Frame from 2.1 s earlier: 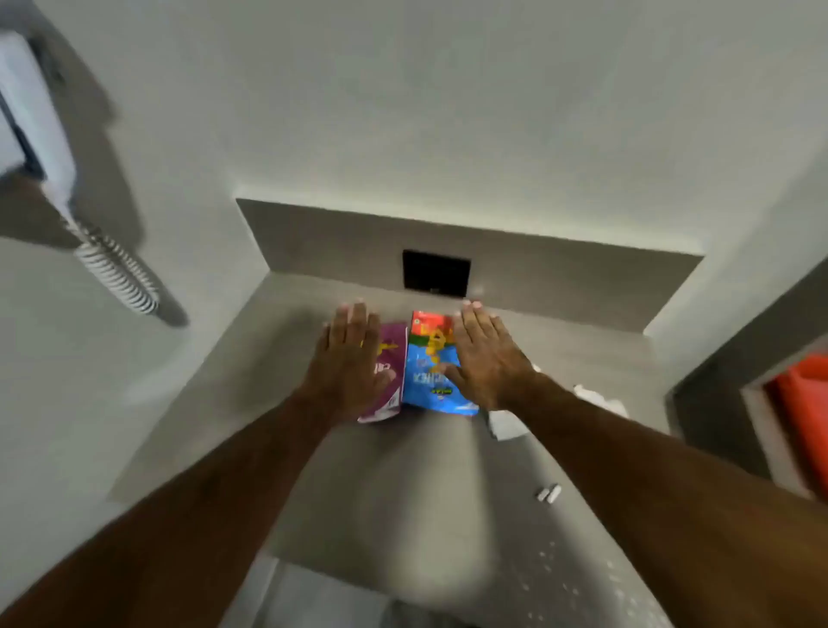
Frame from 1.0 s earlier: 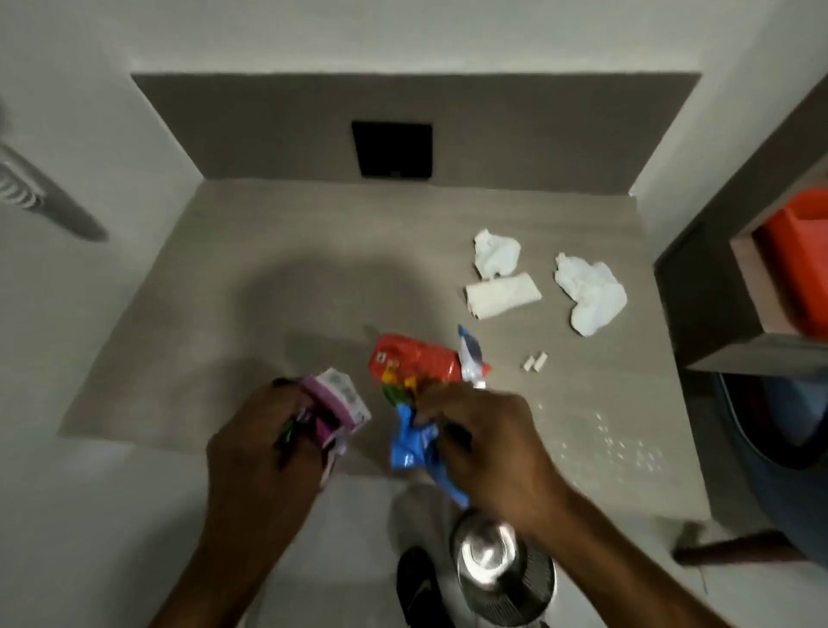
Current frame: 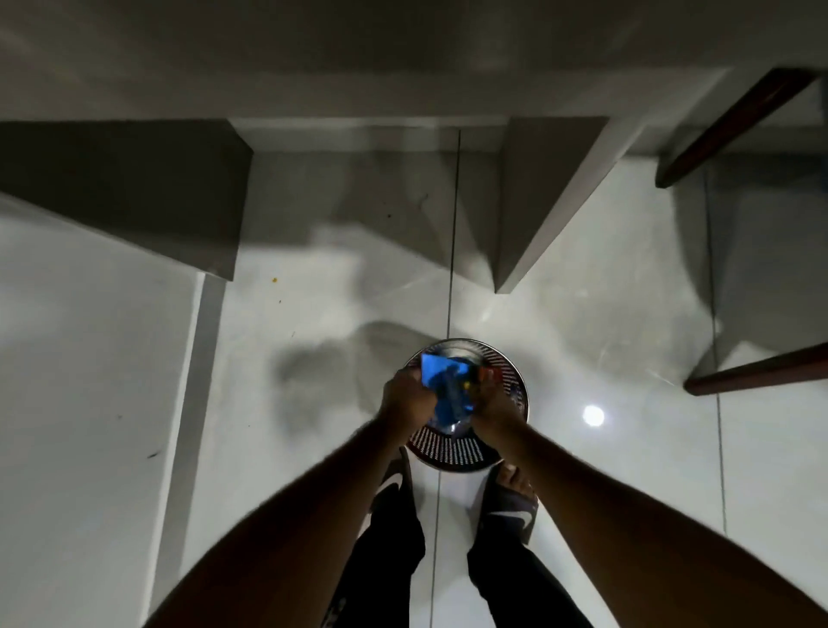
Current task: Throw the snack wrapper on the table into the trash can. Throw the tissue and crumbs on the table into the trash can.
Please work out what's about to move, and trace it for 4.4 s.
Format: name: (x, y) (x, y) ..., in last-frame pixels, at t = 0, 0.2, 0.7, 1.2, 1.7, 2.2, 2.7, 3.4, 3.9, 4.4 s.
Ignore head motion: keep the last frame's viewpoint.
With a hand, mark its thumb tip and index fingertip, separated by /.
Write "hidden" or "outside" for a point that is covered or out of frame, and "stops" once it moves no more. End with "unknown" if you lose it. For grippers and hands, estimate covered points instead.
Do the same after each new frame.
small crumpled white tissue: outside outside outside outside hidden (445, 417) hidden hidden hidden hidden
folded white tissue: outside outside outside outside hidden (460, 440) hidden hidden hidden hidden
large crumpled white tissue: outside outside outside outside outside (511, 426) hidden hidden hidden hidden
small white stub: outside outside outside outside outside outside outside outside outside (363, 187)
small white stub: outside outside outside outside outside outside outside outside outside (517, 312)
left hand: (428, 391)/(435, 387) (412, 385)/(417, 361) unknown
right hand: (470, 407)/(474, 385) (479, 393)/(476, 367) unknown

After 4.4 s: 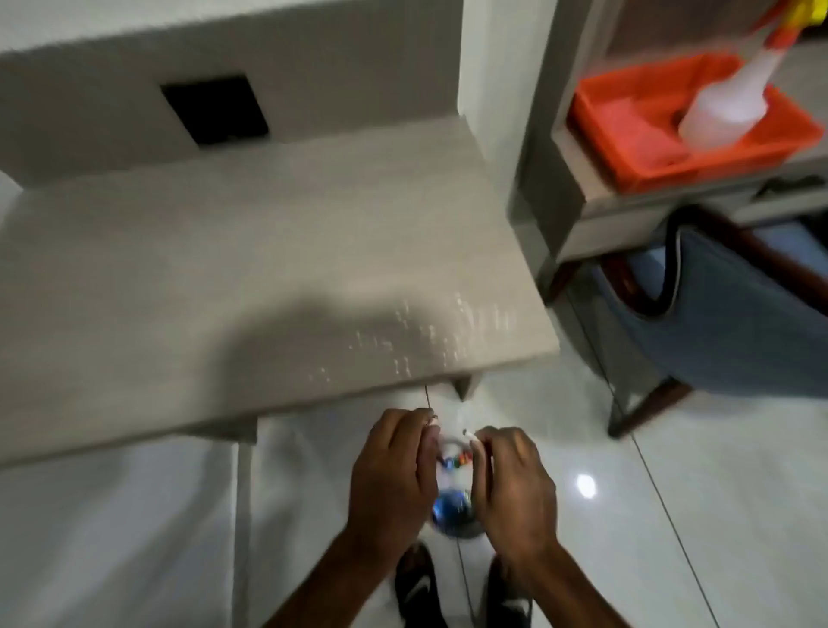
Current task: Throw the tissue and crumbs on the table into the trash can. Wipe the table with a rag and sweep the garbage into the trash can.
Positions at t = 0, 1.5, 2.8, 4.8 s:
blue and red snack wrapper: (452, 504) (452, 504) hidden (434, 511)
round metal trash can: (454, 489) (454, 489) (454, 489) (437, 475)
pink-red rag: (638, 133) (638, 133) (635, 167) (456, 361)
left hand: (427, 426)/(432, 418) (578, 136)/(536, 60) (593, 254)/(552, 192) (435, 519)/(432, 503)
right hand: (476, 448)/(475, 442) (710, 138)/(747, 88) (673, 175)/(672, 169) (417, 405)/(405, 357)

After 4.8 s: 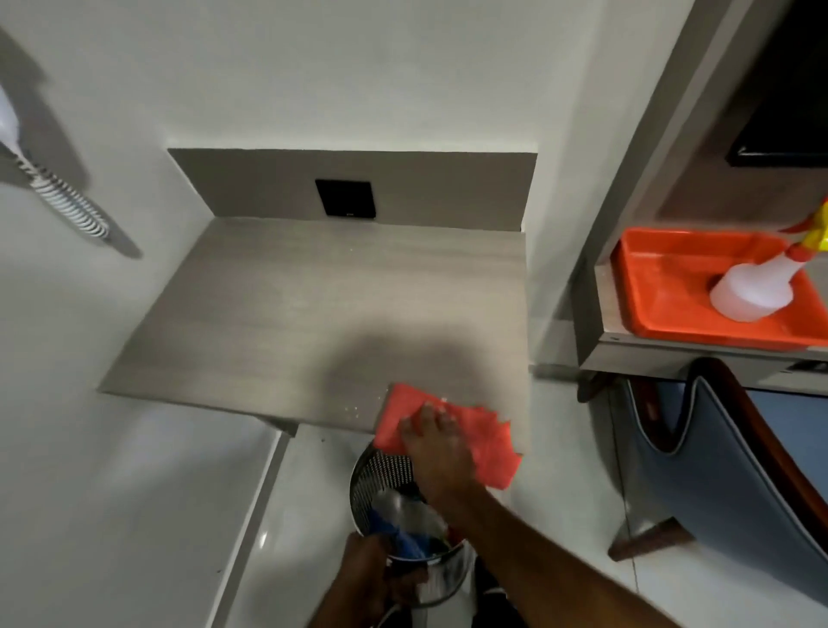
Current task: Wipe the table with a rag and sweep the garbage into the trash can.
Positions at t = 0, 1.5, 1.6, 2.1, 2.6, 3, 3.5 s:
blue and red snack wrapper: (397, 536) (395, 546) (406, 546) (409, 555) (416, 580) hidden hidden
round metal trash can: (409, 511) (417, 531) (424, 529) (431, 540) (431, 540) hidden hidden
pink-red rag: (449, 434) (449, 525) (453, 527) (445, 534) (547, 465) (691, 302) (674, 263)
left hand: (397, 542)/(400, 532) (404, 549)/(405, 546) (411, 554)/(413, 547) (442, 506)/(445, 519) (559, 437)/(564, 444) (704, 227)/(704, 214) (655, 259)/(666, 234)
right hand: (410, 456)/(414, 417) (461, 546)/(464, 516) (469, 552)/(469, 520) (466, 565)/(474, 529) (502, 529)/(589, 439) (681, 341)/(701, 328) (661, 288)/(692, 283)

